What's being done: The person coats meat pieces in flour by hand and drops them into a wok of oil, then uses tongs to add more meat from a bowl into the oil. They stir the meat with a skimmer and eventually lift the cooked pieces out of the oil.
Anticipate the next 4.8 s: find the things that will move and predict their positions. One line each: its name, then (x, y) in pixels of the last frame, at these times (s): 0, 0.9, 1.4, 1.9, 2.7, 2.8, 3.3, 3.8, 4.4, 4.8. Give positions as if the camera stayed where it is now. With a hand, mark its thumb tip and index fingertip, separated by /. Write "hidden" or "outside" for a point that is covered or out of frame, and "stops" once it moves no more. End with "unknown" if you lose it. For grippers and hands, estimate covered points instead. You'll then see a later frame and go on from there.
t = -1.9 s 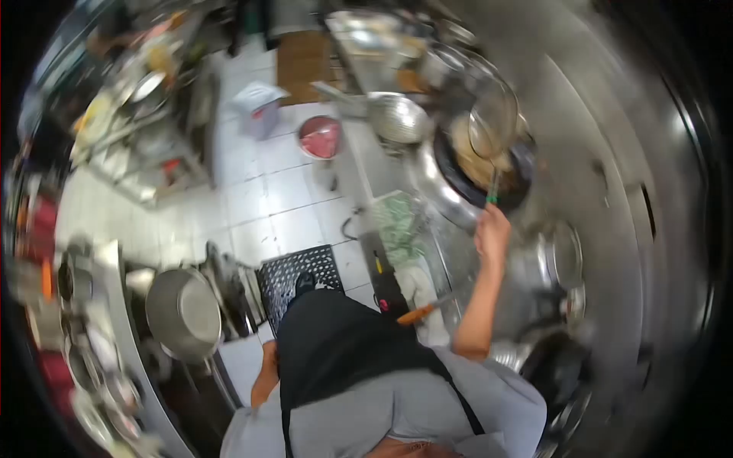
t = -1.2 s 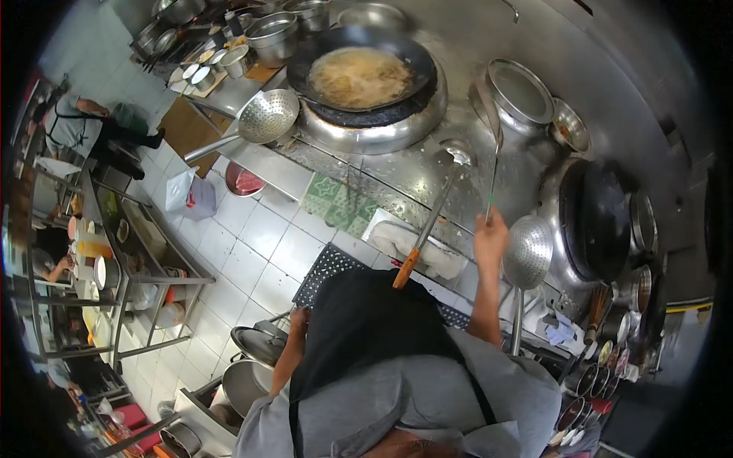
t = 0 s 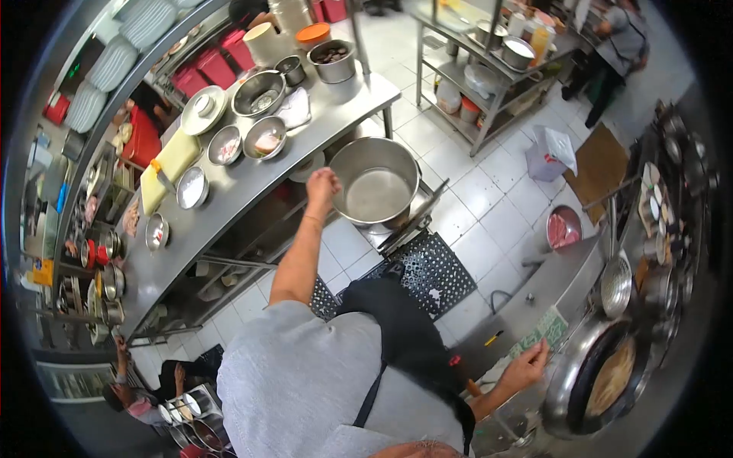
small steel bowl: (265, 137) (384, 178) (469, 263) (470, 286) (347, 181) (321, 166) (327, 113) (333, 94) stops
flour-coated slab of meat: (267, 141) (394, 193) (456, 276) (640, 341) hidden hidden hidden hidden hidden hidden
green vegetable strips: hidden (374, 189) (449, 262) (458, 283) (352, 191) (329, 173) (335, 122) (337, 100) stops
steel mixing bowl: (225, 145) (225, 145) (225, 145) (225, 145) (225, 145) (225, 145) (225, 145) (227, 150) (331, 138) (438, 157)
left hand: (327, 170)/(330, 172) (362, 195)/(359, 194) (438, 259)/(434, 256) (435, 278)/(431, 277) (331, 204)/(328, 206) (314, 189)/(310, 194) (313, 131)/(314, 135) (239, 163)/(239, 162) (303, 151)/(305, 155) (403, 145)/(398, 145)
right hand: (539, 347)/(544, 342) (400, 198)/(394, 173) (456, 278)/(468, 263) (635, 340)/(645, 338) (575, 274)/(571, 275) (522, 260)/(519, 259) (474, 242)/(477, 239) (467, 254)/(470, 252) (535, 307)/(533, 309) (540, 350)/(540, 360)

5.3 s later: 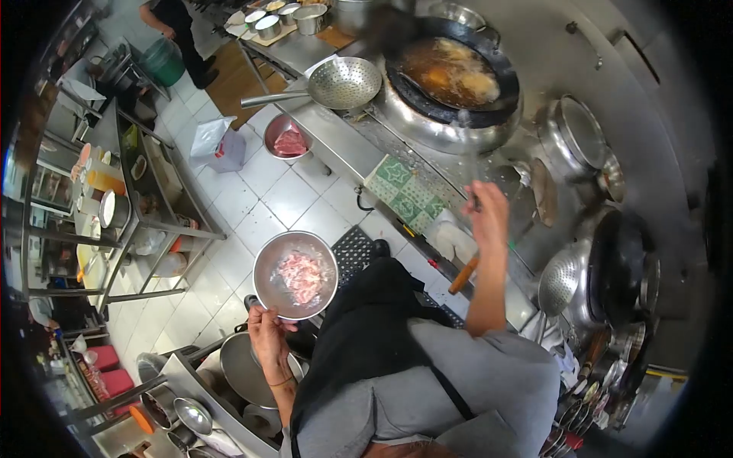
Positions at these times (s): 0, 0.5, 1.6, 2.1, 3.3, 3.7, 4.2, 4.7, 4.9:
steel mixing bowl: (295, 275) (298, 183) (271, 148) (271, 147) (270, 149) (259, 136) (279, 148) (271, 151) (268, 142)
metal tongs: (470, 160) (486, 122) (294, 135) (290, 160) (289, 119) (312, 127) (350, 90) (475, 41) (383, 49)
raw pink meat piece: hidden hidden hidden hidden hidden (273, 131) (310, 87) hidden hidden
left hand: (269, 307)/(269, 311) (272, 224)/(274, 225) (267, 182)/(268, 181) (269, 180)/(272, 175) (266, 183)/(267, 184) (257, 174)/(258, 173) (268, 182)/(264, 185) (259, 188)/(255, 193) (258, 181)/(254, 187)
right hand: (476, 184)/(474, 180) (468, 150)/(462, 141) (312, 144)/(320, 135) (312, 168)/(318, 155) (323, 133)/(326, 116) (343, 135)/(347, 119) (383, 99)/(389, 85) (482, 51)/(495, 52) (406, 54)/(412, 48)

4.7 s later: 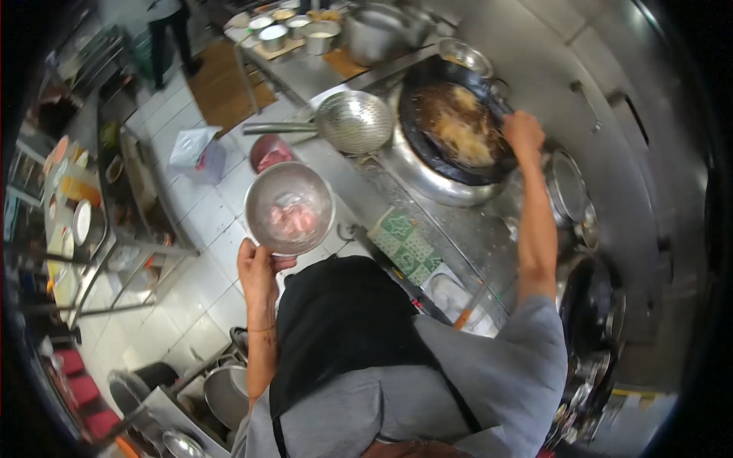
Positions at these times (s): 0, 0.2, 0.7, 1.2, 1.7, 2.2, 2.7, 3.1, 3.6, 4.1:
steel mixing bowl: (290, 208) (292, 200) (298, 191) (302, 196) (296, 203) (306, 197) (313, 196) (303, 197) (314, 186) (293, 194)
metal tongs: (499, 106) (432, 120) (335, 174) (432, 95) (464, 86) (339, 189) (389, 147) (507, 129) (385, 185) (412, 121)
raw pink meat piece: hidden hidden (280, 173) (377, 86) hidden hidden hidden hidden hidden hidden
raw pink meat piece: hidden hidden hidden hidden hidden (286, 198) (319, 133) (493, 123) hidden hidden
raw pink meat piece: hidden hidden hidden hidden hidden hidden hidden hidden (320, 195) (359, 108)
left hand: (269, 243)/(265, 249) (270, 237)/(265, 244) (276, 225)/(271, 231) (278, 228)/(273, 233) (273, 237)/(269, 242) (281, 232)/(274, 239) (288, 228)/(282, 235) (279, 231)/(274, 238) (290, 221)/(286, 228) (275, 227)/(269, 234)
right hand: (505, 119)/(515, 120) (457, 135)/(462, 126) (380, 191)/(379, 169) (464, 120)/(470, 108) (470, 98)/(482, 98) (374, 197)/(374, 179) (425, 168)/(426, 150) (515, 133)/(523, 134) (424, 196)/(424, 177) (445, 142)/(447, 127)

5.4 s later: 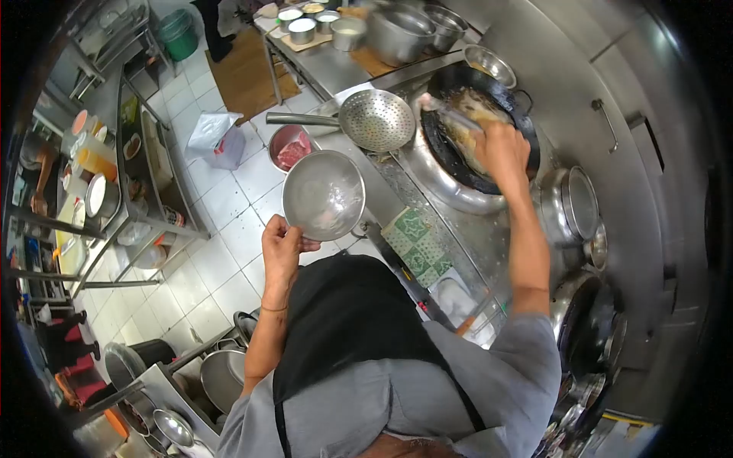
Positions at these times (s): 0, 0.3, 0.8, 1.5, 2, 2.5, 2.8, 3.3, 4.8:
steel mixing bowl: (324, 195) (314, 215) (274, 322) (234, 431) outside outside outside stops
metal tongs: (460, 119) (484, 92) (416, 116) (266, 288) (233, 328) (258, 334) (290, 317) (293, 315) (363, 303)
raw pink meat piece: (428, 102) (462, 67) hidden hidden hidden hidden hidden hidden hidden
left hand: (300, 225)/(294, 229) (293, 250)/(289, 256) (275, 357)/(275, 361) (257, 452)/(258, 450) outside outside (291, 437)/(295, 436) (292, 389)/(296, 381) (289, 426)/(290, 413)
right hand: (476, 135)/(481, 128) (492, 116)/(502, 110) (446, 144)/(443, 132) (301, 295)/(307, 290) (261, 330)/(266, 322) (281, 337)/(289, 327) (311, 319)/(319, 316) (317, 316)/(323, 314) (385, 315)/(378, 305)

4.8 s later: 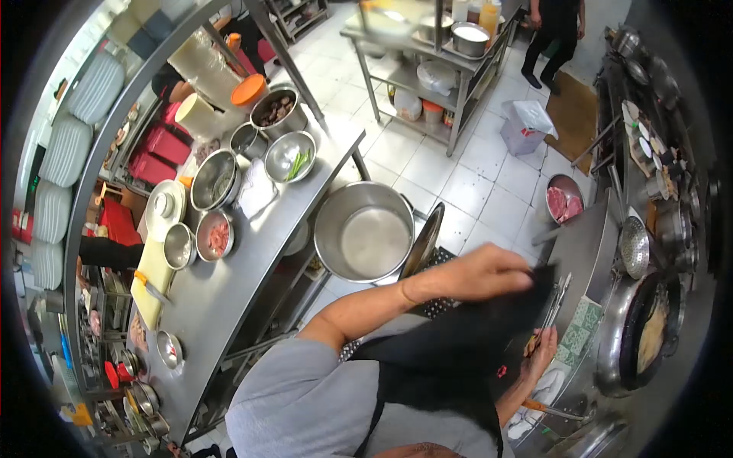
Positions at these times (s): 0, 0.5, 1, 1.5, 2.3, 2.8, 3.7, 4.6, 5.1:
small steel bowl: (290, 157) (290, 157) (290, 157) (290, 157) (290, 157) (290, 157) (290, 157) (294, 155) (489, 168)
green vegetable strips: (298, 165) (298, 165) hidden hidden hidden hidden hidden (294, 163) (470, 168)
metal tongs: (554, 307) (573, 326) (644, 407) (598, 457) (578, 340) (572, 340) stops
left hand: (518, 283)/(523, 279) (469, 272)/(469, 257) (493, 277)/(493, 265) (497, 270)/(496, 259) (469, 292)/(469, 283) (444, 281)/(445, 272) (493, 299)/(494, 288) (308, 169)/(304, 165) (460, 171)/(456, 167)
right hand: (549, 330)/(549, 321) (570, 356)/(581, 348) (629, 425)/(633, 429) outside (566, 338)/(574, 348) (566, 381)/(568, 384) (562, 441)/(562, 441) (524, 429)/(527, 438) (546, 434)/(551, 448)

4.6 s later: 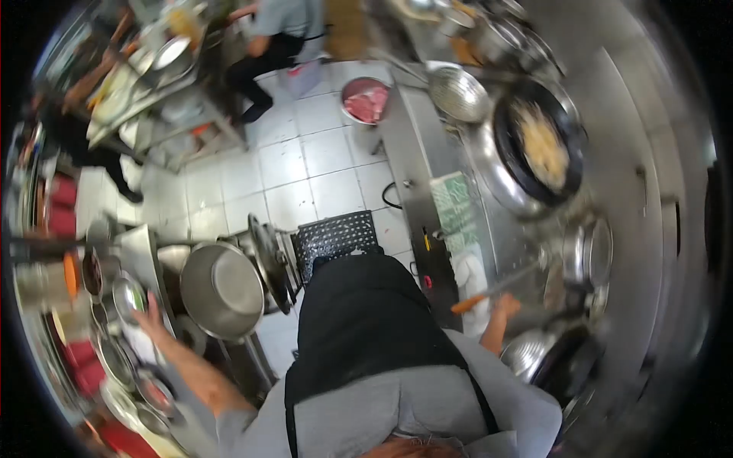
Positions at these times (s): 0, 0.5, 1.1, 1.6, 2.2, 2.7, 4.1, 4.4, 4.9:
small steel bowl: (129, 298) (240, 174) (490, 87) (459, 63) (144, 292) (135, 294) hidden hidden hidden
green vegetable strips: (137, 298) (235, 179) (455, 96) (455, 103) (455, 103) (455, 103) (506, 64) (532, 102) (536, 119)
large perforated steel strainer ladle: (458, 94) (458, 94) (458, 94) (458, 94) (458, 94) (458, 94) (527, 67) (556, 101) (554, 117)
left hand: (145, 298)/(142, 294) (219, 202)/(215, 200) (474, 70)/(474, 67) (432, 54)/(432, 47) (164, 307)/(166, 312) (152, 275)/(155, 271) (429, 89)/(429, 87) (489, 99)/(480, 98) (506, 94)/(496, 99)
right hand: (501, 298)/(512, 300) (517, 302)/(535, 305) (533, 317)/(537, 312) (544, 278)/(543, 271) (431, 151)/(428, 146) (422, 192)/(418, 187) (569, 440)/(634, 408) outside/(600, 438) (535, 332)/(540, 310)

